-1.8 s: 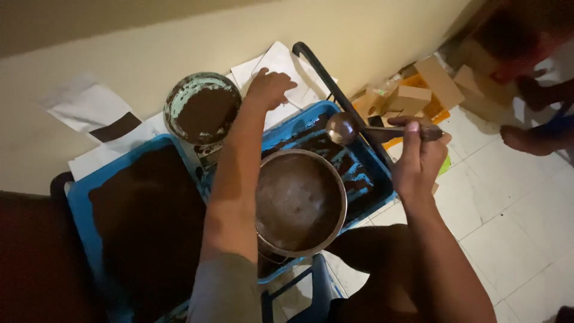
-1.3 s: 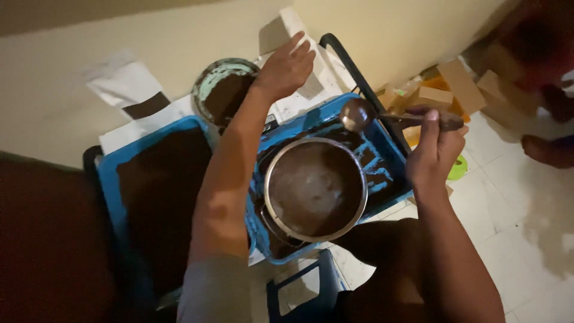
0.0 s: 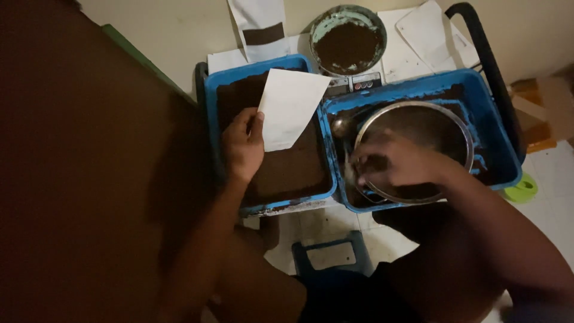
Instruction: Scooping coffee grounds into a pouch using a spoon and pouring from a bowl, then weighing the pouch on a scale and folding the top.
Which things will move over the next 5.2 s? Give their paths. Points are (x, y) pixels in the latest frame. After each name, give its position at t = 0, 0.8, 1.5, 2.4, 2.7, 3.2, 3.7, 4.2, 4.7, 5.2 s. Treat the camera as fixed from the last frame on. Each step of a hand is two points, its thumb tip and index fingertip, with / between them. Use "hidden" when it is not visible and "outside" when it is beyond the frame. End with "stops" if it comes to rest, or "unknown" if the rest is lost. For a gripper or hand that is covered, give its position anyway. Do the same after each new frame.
white paper pouch: (289, 108) (286, 117) (294, 109) (297, 113) (297, 137) (307, 133) (299, 131) (294, 126) (300, 123) (298, 112)
left hand: (257, 113)/(261, 113) (262, 109)/(265, 110) (313, 150)/(286, 111) (311, 140)/(305, 136) (320, 139)/(314, 148) (314, 144)/(312, 148) (308, 145)/(305, 160) (287, 139)/(301, 170) (307, 149)/(307, 167) (293, 136)/(302, 159)
right hand: (360, 185)/(357, 165) (314, 159)/(302, 143) (309, 153)/(306, 129) (314, 147)/(313, 131) (324, 142)/(322, 138) (328, 139)/(330, 133) (319, 149)/(322, 143) (315, 147)/(318, 139) (313, 141)/(319, 138) (317, 137)/(323, 131)

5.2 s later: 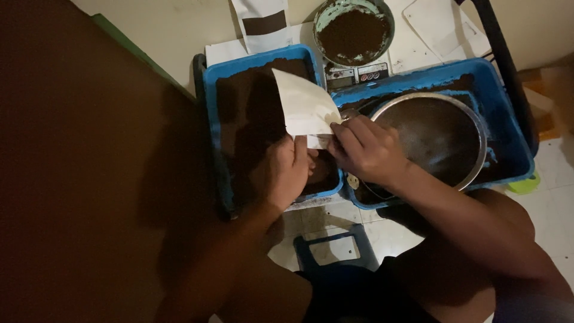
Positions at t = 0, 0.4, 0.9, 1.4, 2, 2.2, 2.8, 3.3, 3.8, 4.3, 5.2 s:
white paper pouch: (306, 108) (308, 122) (314, 90) (310, 116) (293, 104) (285, 110) (317, 71) (336, 99) (336, 111) (338, 116) (376, 89)
left hand: (302, 134)/(311, 158) (312, 140)/(321, 156) (301, 138)/(315, 129) (318, 146)/(328, 141) (306, 142)/(315, 135) (302, 139)/(310, 130) (290, 125)/(272, 113) (274, 124)/(274, 126) (241, 105)/(249, 100) (225, 99)/(220, 84) (291, 127)/(271, 78)
right hand: (328, 135)/(334, 129) (334, 134)/(343, 127) (331, 145)/(331, 144) (327, 129)/(330, 140) (329, 137)/(330, 138) (328, 139)/(325, 133) (364, 99)/(366, 88) (367, 112)/(369, 98) (365, 122)/(368, 115) (366, 122)/(371, 121) (385, 106)/(383, 103)

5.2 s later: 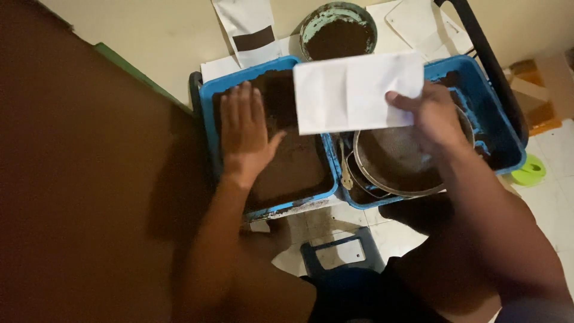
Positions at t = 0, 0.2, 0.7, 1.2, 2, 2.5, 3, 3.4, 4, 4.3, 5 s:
white paper pouch: (357, 92) (332, 110) (334, 109) (293, 134) (298, 141) (313, 124) (310, 126) (313, 132) (296, 143) (299, 147) (308, 121)
left hand: (282, 134)/(258, 90) (332, 164)/(324, 111) (296, 135)/(281, 83) (328, 158)/(314, 98) (337, 171)/(328, 108) (263, 132)/(268, 133) (251, 126)/(256, 131) (254, 127)/(259, 133) (329, 165)/(305, 110) (334, 172)/(308, 118) (306, 163)/(280, 97)
right hand: (366, 108)/(365, 105) (356, 114)/(356, 121) (355, 118)/(355, 115) (333, 139)/(340, 116) (324, 159)/(325, 158) (351, 126)/(350, 132) (348, 135)/(347, 136) (345, 141)/(343, 145) (345, 145)/(337, 146) (326, 169)/(334, 165) (348, 133)/(361, 140)

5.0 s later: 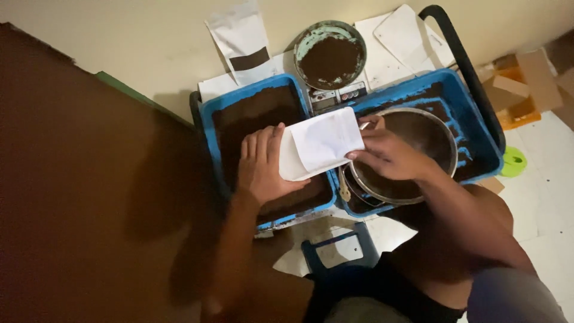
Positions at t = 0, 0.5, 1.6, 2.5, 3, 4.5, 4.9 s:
metal ladle spoon: (343, 179) (343, 179) (355, 134) (363, 43) (359, 52) (353, 55) (357, 80)
white paper pouch: (309, 145) (289, 159) (266, 156) (258, 150) (262, 148) (249, 144) (238, 145)
left hand: (308, 180)/(283, 124) (313, 177)/(296, 131) (288, 172)/(255, 128) (282, 162)/(249, 125) (284, 162)/(252, 123) (274, 147)/(223, 121) (264, 146)/(207, 131)
right hand: (346, 158)/(359, 164) (331, 169)/(327, 164) (355, 143)/(359, 132) (369, 55)/(367, 51) (372, 48)/(371, 53) (355, 63)/(362, 56) (357, 84)/(363, 75)

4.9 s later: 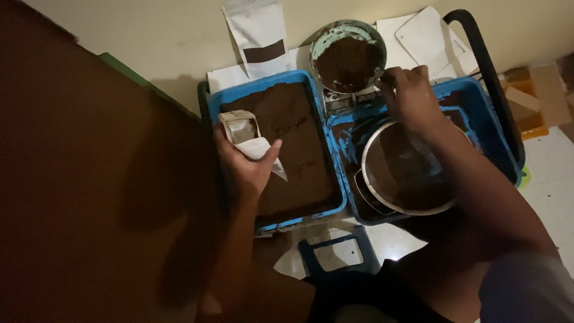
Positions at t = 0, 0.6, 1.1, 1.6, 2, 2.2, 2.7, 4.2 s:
metal ladle spoon: (377, 81) (393, 60) (314, 143) (339, 109) (407, 51) (398, 52) (381, 59) (401, 73)
white paper pouch: (250, 142) (261, 139) (277, 142) (269, 145) (251, 153) (248, 146) (267, 147) (275, 144)
left hand: (277, 144)/(219, 124) (289, 143)/(238, 116) (306, 150)/(254, 115) (298, 154)/(247, 122) (252, 144)/(241, 125) (266, 144)/(242, 128) (294, 152)/(243, 118) (302, 154)/(251, 120)
right hand: (379, 85)/(385, 77) (407, 62)/(408, 65) (332, 175)/(327, 168) (375, 162)/(368, 148) (408, 64)/(409, 62) (394, 71)/(400, 62) (397, 60)/(394, 60) (407, 77)/(408, 79)

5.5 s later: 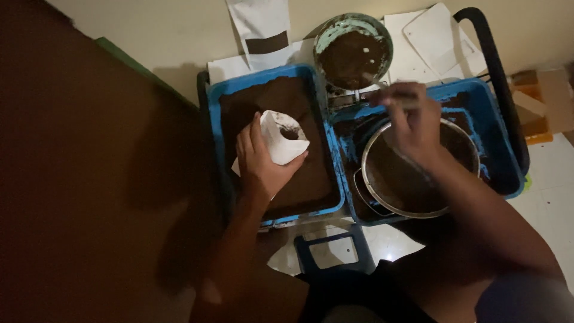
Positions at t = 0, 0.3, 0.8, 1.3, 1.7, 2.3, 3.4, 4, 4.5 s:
metal ladle spoon: (377, 83) (329, 135) (337, 117) (396, 39) (366, 60) (382, 52) (410, 46) (385, 72) (371, 75)
white paper pouch: (279, 142) (278, 142) (278, 142) (277, 142) (282, 141) (283, 142) (262, 140) (269, 136) (278, 136)
left hand: (306, 154)/(258, 113) (303, 154)/(258, 113) (304, 153)/(257, 113) (303, 153)/(255, 114) (307, 153)/(261, 113) (311, 154)/(265, 113) (276, 149)/(228, 116) (298, 145)/(241, 113) (304, 147)/(257, 107)
right hand: (375, 98)/(378, 91) (343, 168)/(345, 160) (356, 156)/(353, 139) (401, 56)/(402, 52) (376, 72)/(373, 67) (401, 65)/(402, 62) (418, 62)/(417, 57) (392, 84)/(386, 71) (380, 80)/(381, 77)

